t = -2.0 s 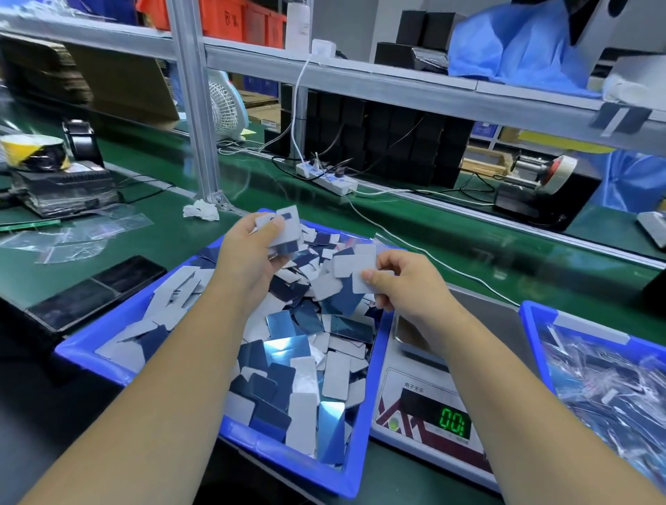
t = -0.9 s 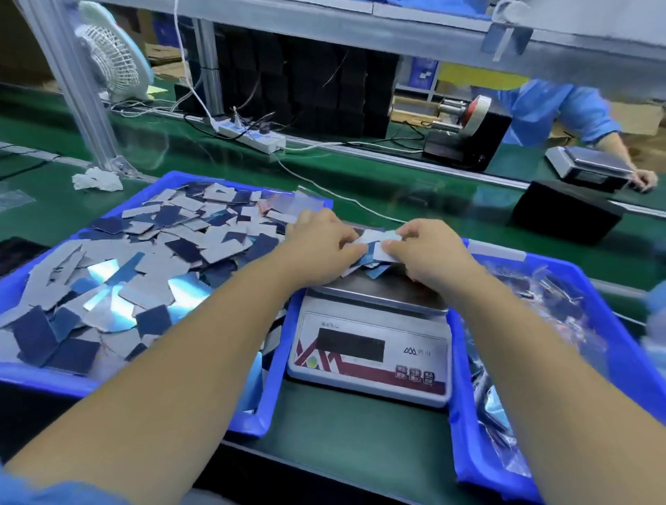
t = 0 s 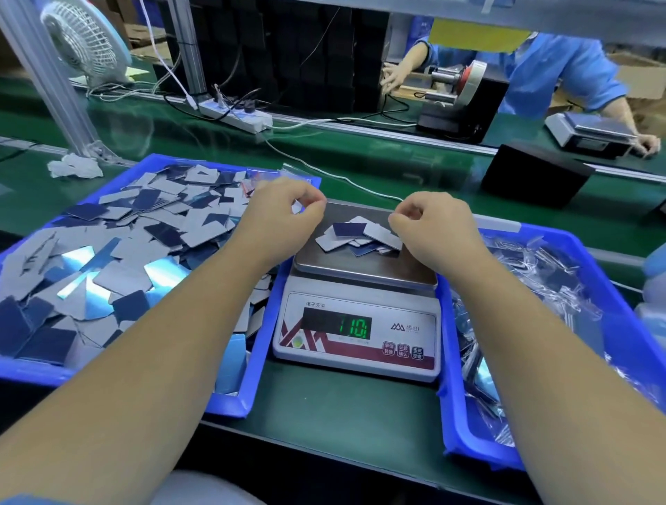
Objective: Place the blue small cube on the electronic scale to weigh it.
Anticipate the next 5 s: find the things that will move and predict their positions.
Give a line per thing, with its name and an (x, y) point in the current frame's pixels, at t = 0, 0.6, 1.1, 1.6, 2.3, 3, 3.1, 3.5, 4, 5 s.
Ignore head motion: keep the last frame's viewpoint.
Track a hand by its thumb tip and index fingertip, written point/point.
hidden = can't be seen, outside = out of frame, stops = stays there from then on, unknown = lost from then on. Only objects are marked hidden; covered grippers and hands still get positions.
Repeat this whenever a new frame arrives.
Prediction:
bunch of small blue and white plates: (359, 236) (359, 238) (351, 237) (351, 237) (351, 237) (356, 238) (362, 234) (358, 240) (367, 235) (376, 220)
left hand: (318, 198)/(329, 204) (352, 234)/(351, 220) (266, 187)/(277, 178) (292, 203)/(302, 185) (343, 212)/(351, 199) (349, 226)/(340, 206) (362, 244)/(339, 227) (350, 248)/(329, 235) (355, 249)/(349, 226) (370, 246)/(367, 225)
right hand: (395, 213)/(393, 222) (374, 223)/(372, 221) (370, 221)/(375, 221) (358, 243)/(369, 219) (348, 192)/(358, 189) (364, 230)/(404, 242) (357, 233)/(397, 243) (355, 246)/(380, 245) (364, 256)/(374, 233) (364, 247)/(389, 227)

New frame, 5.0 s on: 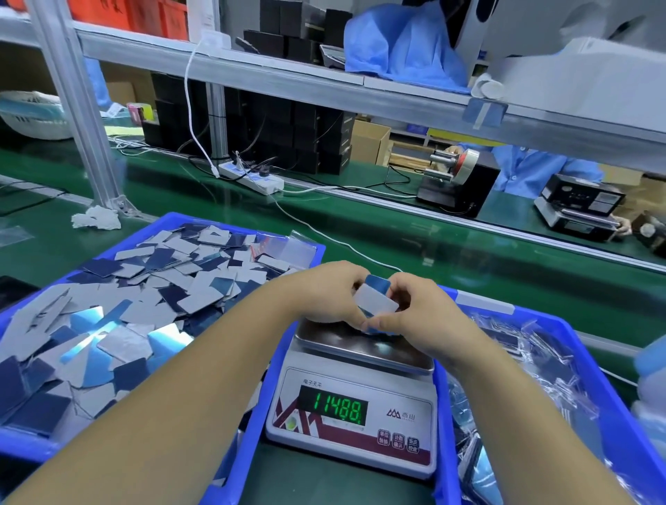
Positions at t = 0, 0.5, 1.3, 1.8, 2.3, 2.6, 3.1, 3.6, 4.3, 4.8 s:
bunch of small blue and white plates: (376, 299) (363, 297) (364, 302) (378, 302) (371, 306) (367, 304) (374, 313) (377, 307) (371, 301) (379, 301)
left hand: (369, 326)/(368, 304) (363, 309)/(375, 286) (358, 284)/(368, 272) (334, 256)/(338, 254) (362, 305)/(351, 299) (366, 311)/(371, 299) (373, 314)/(371, 306) (366, 315)/(375, 292) (362, 308)/(370, 269) (354, 298)/(390, 256)
right hand: (364, 327)/(388, 309) (367, 311)/(371, 288) (369, 313)/(362, 283) (387, 306)/(384, 285) (377, 317)/(372, 294) (373, 316)/(367, 284) (402, 323)/(385, 299) (411, 300)/(402, 281) (371, 313)/(358, 295) (368, 308)/(359, 298)

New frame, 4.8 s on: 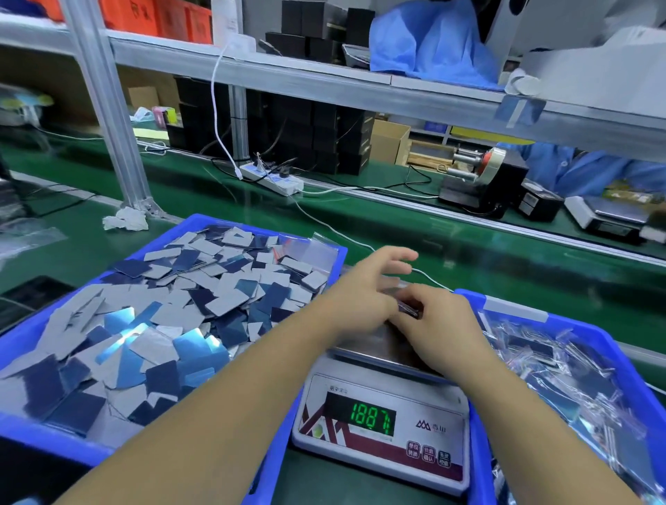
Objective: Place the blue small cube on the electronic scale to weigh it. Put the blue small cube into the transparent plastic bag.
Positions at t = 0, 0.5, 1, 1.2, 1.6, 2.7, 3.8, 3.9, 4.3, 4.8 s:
bunch of small blue and white plates: (406, 306) (386, 316) (387, 315) (386, 315) (393, 296) (416, 278) (405, 282) (401, 284) (398, 286) (395, 290)
small transparent plastic bag: hidden (323, 251) (323, 251) (318, 251) (354, 234) (367, 259) (352, 256) (352, 256) (366, 253) (379, 260)
left hand: (382, 304)/(419, 261) (310, 260)/(324, 254) (296, 240)/(307, 229) (290, 242)/(302, 233) (339, 234)/(341, 227) (390, 278)/(376, 292) (380, 248)/(376, 272) (384, 250)/(375, 271) (392, 260)/(390, 274) (396, 295)/(392, 286)
right hand: (395, 313)/(385, 304) (385, 318)/(380, 312) (385, 318)/(379, 313) (385, 319)/(381, 312) (392, 301)/(392, 298) (415, 286)/(415, 273) (400, 286)/(405, 281) (397, 288)/(402, 282) (394, 288)/(392, 283) (390, 298)/(406, 283)

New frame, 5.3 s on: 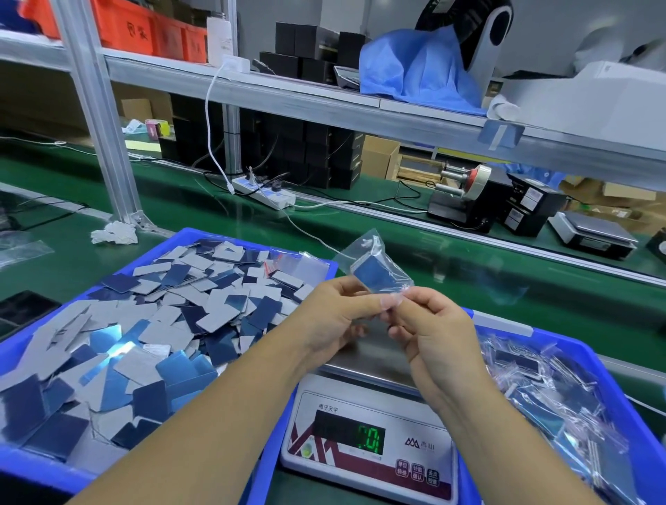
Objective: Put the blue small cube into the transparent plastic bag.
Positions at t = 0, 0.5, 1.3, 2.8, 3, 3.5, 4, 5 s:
bunch of small blue and white plates: (375, 275) (377, 288) (374, 322) (383, 333) (384, 334) (370, 333) (393, 335) (393, 342)
small transparent plastic bag: (373, 268) (383, 281) (377, 313) (383, 325) (383, 325) (375, 324) (391, 324) (390, 345)
left hand: (399, 302)/(390, 298) (390, 297)/(393, 287) (378, 292)/(385, 291) (383, 298)/(382, 303) (383, 299)/(384, 304) (389, 302)/(387, 305) (377, 302)/(377, 303) (360, 287)/(360, 305)
right hand: (386, 301)/(394, 294) (401, 291)/(400, 295) (395, 305)/(395, 302) (394, 304)/(402, 294) (393, 306)/(401, 298) (390, 307)/(404, 299) (406, 305)/(431, 305) (413, 328)/(405, 325)

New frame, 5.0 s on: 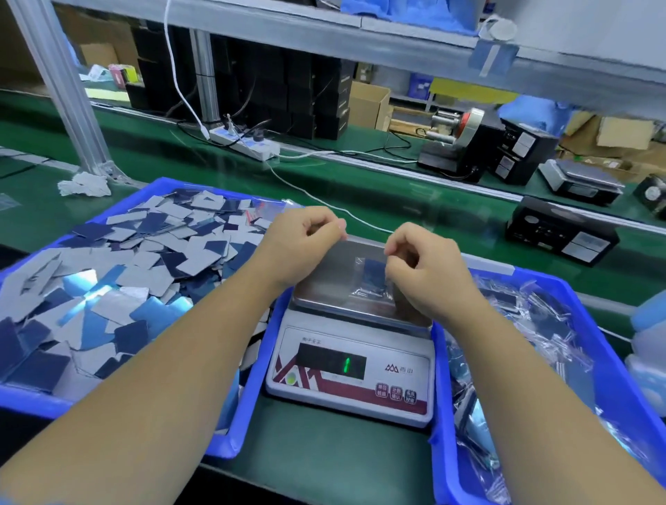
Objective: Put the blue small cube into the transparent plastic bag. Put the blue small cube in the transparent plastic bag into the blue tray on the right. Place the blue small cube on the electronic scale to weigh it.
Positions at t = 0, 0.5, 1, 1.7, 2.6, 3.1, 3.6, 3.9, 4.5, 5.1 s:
bunch of small mostly dark blue plates: hidden hidden hidden hidden hidden hidden hidden (238, 254) (234, 243) (244, 219)
left hand: (340, 222)/(341, 242) (334, 221)/(339, 235) (336, 225)/(340, 238) (451, 266)/(463, 233) (302, 245)/(324, 250) (177, 207)/(201, 199) (187, 208)/(208, 199) (185, 207)/(207, 199) (187, 205)/(205, 201) (239, 247)/(239, 203)
right hand: (393, 262)/(386, 259) (383, 261)/(378, 256) (362, 284)/(366, 252) (449, 278)/(439, 269) (302, 278)/(314, 288) (259, 240)/(264, 246) (198, 242)/(243, 246) (215, 277)/(228, 258) (221, 250)/(238, 242) (236, 218)/(239, 210)

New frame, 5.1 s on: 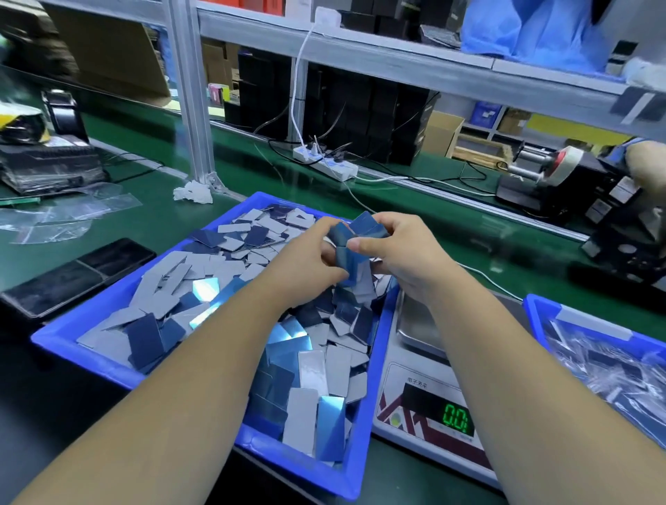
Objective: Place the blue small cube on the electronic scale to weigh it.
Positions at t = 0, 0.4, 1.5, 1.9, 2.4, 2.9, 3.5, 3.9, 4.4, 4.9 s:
bunch of small mostly dark blue plates: (355, 247) (444, 249) (468, 318) (467, 321) (467, 321) (467, 321) (483, 324) (485, 322) (488, 311) (464, 313)
left hand: (346, 274)/(357, 232) (426, 266)/(434, 226) (482, 316)/(462, 303) (383, 284)/(387, 282) (362, 330)/(354, 312) (361, 277)/(377, 274) (493, 316)/(461, 285) (487, 347)/(454, 318) (461, 328)/(469, 303) (476, 325)/(451, 306)
right hand: (348, 246)/(352, 238) (438, 238)/(440, 229) (496, 290)/(501, 305) (498, 292)/(503, 314) (501, 298)/(497, 304) (501, 298)/(495, 302) (501, 308)/(518, 323) (489, 329)/(511, 321) (502, 319)/(516, 301) (460, 327)/(462, 305)

